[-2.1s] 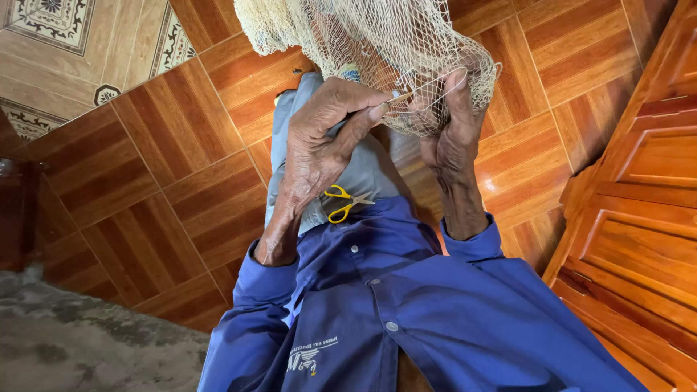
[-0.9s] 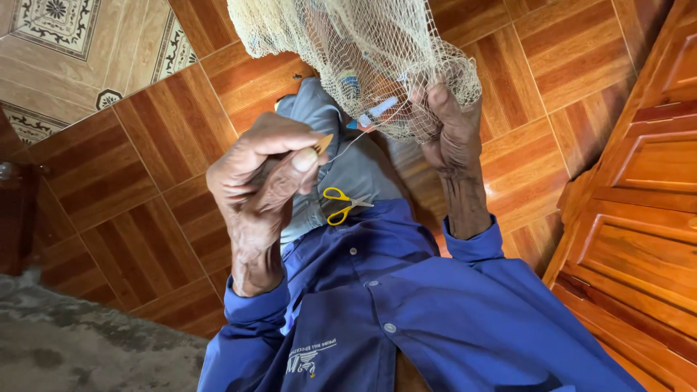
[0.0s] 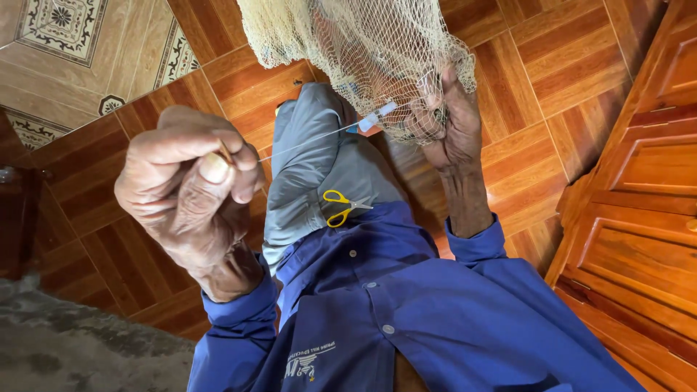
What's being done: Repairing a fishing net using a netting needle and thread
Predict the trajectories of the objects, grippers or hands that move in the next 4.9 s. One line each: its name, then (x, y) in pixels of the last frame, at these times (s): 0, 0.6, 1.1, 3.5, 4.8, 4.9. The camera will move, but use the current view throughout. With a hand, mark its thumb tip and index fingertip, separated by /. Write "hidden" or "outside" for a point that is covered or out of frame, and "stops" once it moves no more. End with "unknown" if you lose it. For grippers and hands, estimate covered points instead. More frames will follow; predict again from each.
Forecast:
cream fishing net: (370, 54) (366, 61) (366, 59) (327, 29) (369, 52) (370, 52)
wooden netting needle with thread: (225, 152) (263, 148) (224, 162) hidden (392, 95) (393, 92)
left hand: (222, 162)/(222, 140) (258, 162)/(256, 143) (226, 172)/(219, 157) (458, 67)/outside (355, 110)/(388, 97) (357, 107)/(388, 93)
right hand: (449, 77)/(429, 58) (424, 114)/(417, 107) (431, 93)/(423, 95) (425, 103)/(450, 92) (419, 95)/(418, 72) (421, 96)/(421, 67)

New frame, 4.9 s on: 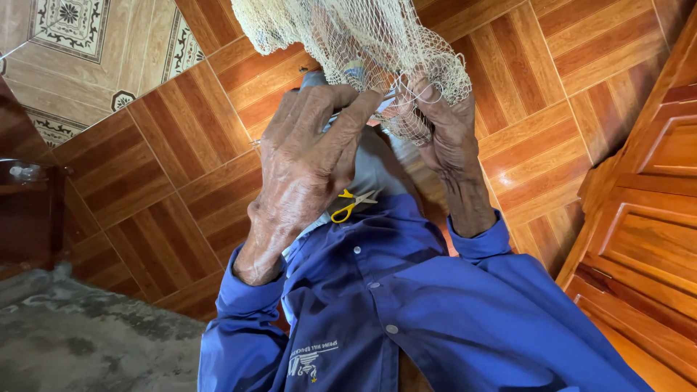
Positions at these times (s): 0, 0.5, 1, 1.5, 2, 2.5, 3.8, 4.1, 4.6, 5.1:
wooden netting needle with thread: (383, 94) (388, 93) (389, 93) (394, 92) (398, 93) (400, 93) (405, 92) (407, 92) (413, 93) (414, 95)
left hand: (346, 110)/(377, 95) (353, 107)/(380, 92) (358, 106)/(380, 89) (363, 104)/(384, 89) (372, 104)/(390, 86) (375, 107)/(392, 89) (384, 96)/(396, 86) (388, 95)/(400, 89) (395, 91)/(405, 90) (396, 92)/(407, 88)
right hand: (421, 90)/(421, 57) (419, 93)/(420, 77) (415, 92)/(415, 67) (418, 88)/(416, 62) (418, 85)/(410, 68) (417, 93)/(414, 75) (416, 85)/(404, 70) (419, 89)/(407, 69) (419, 98)/(400, 76) (424, 93)/(399, 93)

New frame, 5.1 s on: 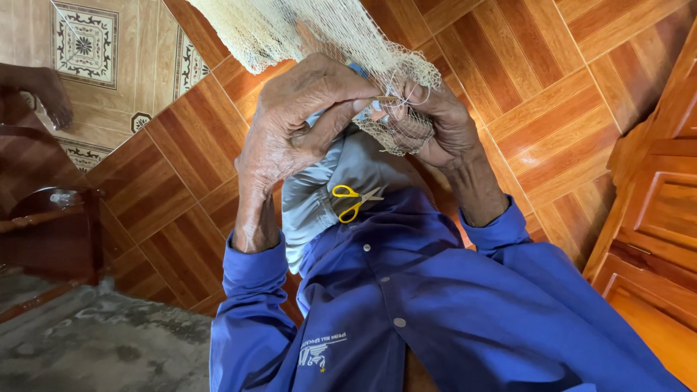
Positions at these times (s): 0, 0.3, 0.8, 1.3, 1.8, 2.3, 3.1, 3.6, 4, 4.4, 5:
cream fishing net: (338, 33) (338, 35) (346, 38) (350, 39) (346, 38) (342, 48) (349, 50) (356, 44) (359, 35) (357, 30) (355, 25)
wooden netting needle with thread: (384, 99) (384, 99) (383, 95) (383, 96) (385, 96) (409, 182) (646, 227) (439, 201) (402, 151) (405, 139) (418, 116)
left hand: (365, 98)/(376, 93) (366, 97)/(378, 98) (367, 96)/(377, 91) (368, 97)/(378, 94) (368, 99)/(377, 92) (402, 171)/(398, 162) (604, 227)/(640, 221) (417, 207)/(435, 203) (393, 163)/(391, 147) (389, 151)/(392, 134) (402, 129)/(410, 110)
right hand: (409, 88)/(385, 90) (418, 93)/(396, 89) (436, 111)/(399, 66) (415, 103)/(410, 85) (417, 85)/(407, 85) (422, 91)/(396, 93) (431, 94)/(431, 117) (444, 78)/(450, 74) (459, 73)/(475, 54) (484, 58)/(469, 55) (495, 53)/(487, 44)

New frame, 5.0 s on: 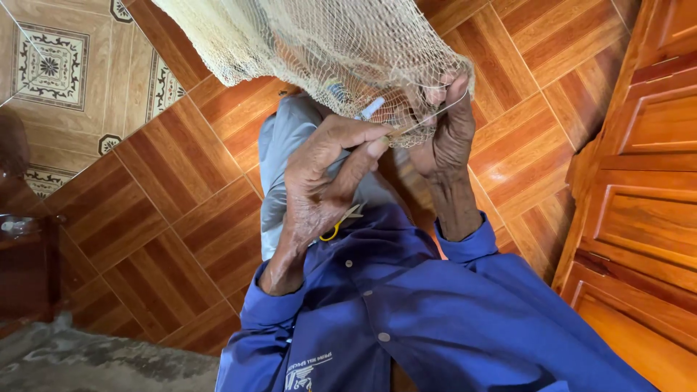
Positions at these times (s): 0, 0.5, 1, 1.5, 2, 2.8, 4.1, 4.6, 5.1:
cream fishing net: (332, 52) (331, 42) (324, 47) (320, 49) (318, 53) (322, 57) (315, 72) (329, 75) (331, 73)
wooden netting needle with thread: (393, 133) (374, 73) (347, 80) (360, 79) (351, 78) (327, 98) (312, 109) stops
left hand: (379, 144)/(386, 127) (365, 92)/(368, 79) (345, 96)/(345, 84) (352, 96)/(352, 82) (348, 95)/(346, 84) (323, 102)/(328, 110) (308, 127)/(308, 123) stops
right hand: (459, 78)/(451, 71) (454, 69)/(431, 78) (438, 63)/(410, 72) (421, 68)/(381, 79) (414, 68)/(376, 79) (414, 70)/(375, 69) (430, 90)/(380, 67) (397, 122)/(388, 124) (404, 119)/(400, 109)

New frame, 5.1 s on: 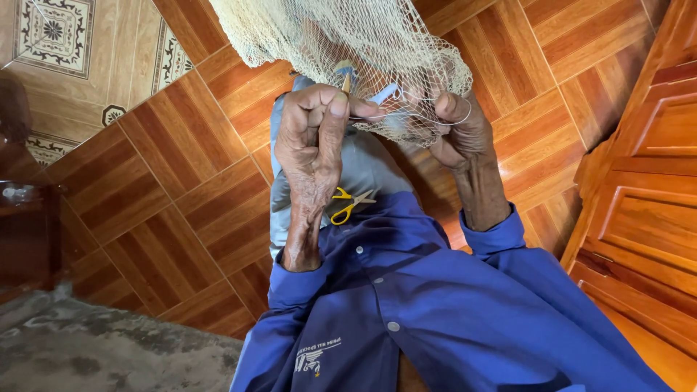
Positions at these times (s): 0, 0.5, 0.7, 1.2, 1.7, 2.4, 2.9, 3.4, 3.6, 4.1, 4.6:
cream fishing net: (359, 49) (359, 49) (360, 48) (360, 48) (362, 49) (363, 46) (362, 44) (363, 45) (366, 44) (368, 43) (347, 35)
wooden netting needle with thread: (346, 84) (348, 79) (352, 94) (392, 113) (396, 113) (408, 104) (411, 111) (411, 110) (412, 107) (416, 106) (439, 79)
left hand: (340, 104)/(340, 103) (341, 98)/(340, 95) (346, 111)/(350, 102) (382, 125)/(385, 113) (386, 123)/(393, 113) (391, 120)/(404, 110) (393, 122)/(400, 112) (398, 117)/(401, 112) (399, 115)/(403, 109) (404, 112)/(408, 105) (431, 102)/(428, 76)
right hand: (433, 102)/(428, 92) (433, 102)/(422, 70) (431, 101)/(434, 67) (441, 93)/(439, 74) (442, 89)/(434, 83) (442, 89)/(445, 94) (439, 88)/(440, 81) (438, 83)/(433, 86) (444, 78)/(445, 72) (438, 80)/(441, 72) (414, 94)/(433, 74)

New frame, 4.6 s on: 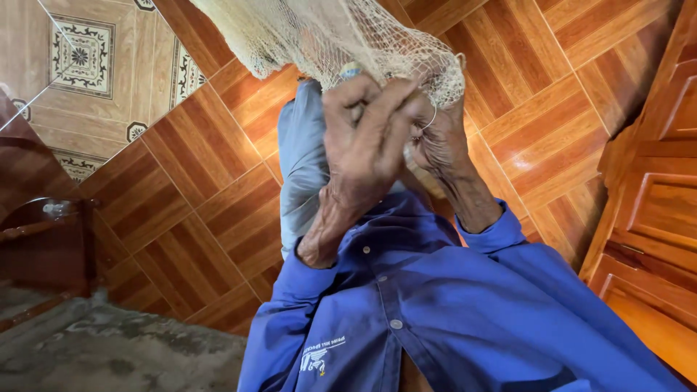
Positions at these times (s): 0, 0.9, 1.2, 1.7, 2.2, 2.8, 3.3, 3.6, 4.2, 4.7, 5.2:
cream fishing net: (338, 41) (337, 53) (333, 56) (347, 51) (341, 54) (341, 54) (338, 56) (340, 56) (341, 53) (335, 60) (337, 60)
wooden netting needle with thread: (418, 81) (282, 124) (286, 176) (340, 138) (392, 119) (338, 127) (335, 130) (339, 132) (348, 142) (327, 153) (325, 164)
left hand: (414, 104)/(406, 79) (194, 128)/(215, 128) (182, 218)/(212, 203) (334, 145)/(338, 133) (395, 129)/(395, 101) (371, 113)/(372, 109) (373, 114)/(373, 114) (375, 110)/(375, 113) (383, 122)/(385, 110) (359, 122)/(367, 116) (359, 136)/(369, 134)
right hand: (408, 94)/(426, 73) (410, 87)/(419, 92) (391, 107)/(389, 92) (414, 93)/(443, 75) (408, 106)/(437, 75) (393, 113)/(417, 66) (396, 121)/(407, 84) (395, 120)/(405, 85) (400, 112)/(410, 75) (396, 115)/(409, 88) (400, 115)/(429, 71)

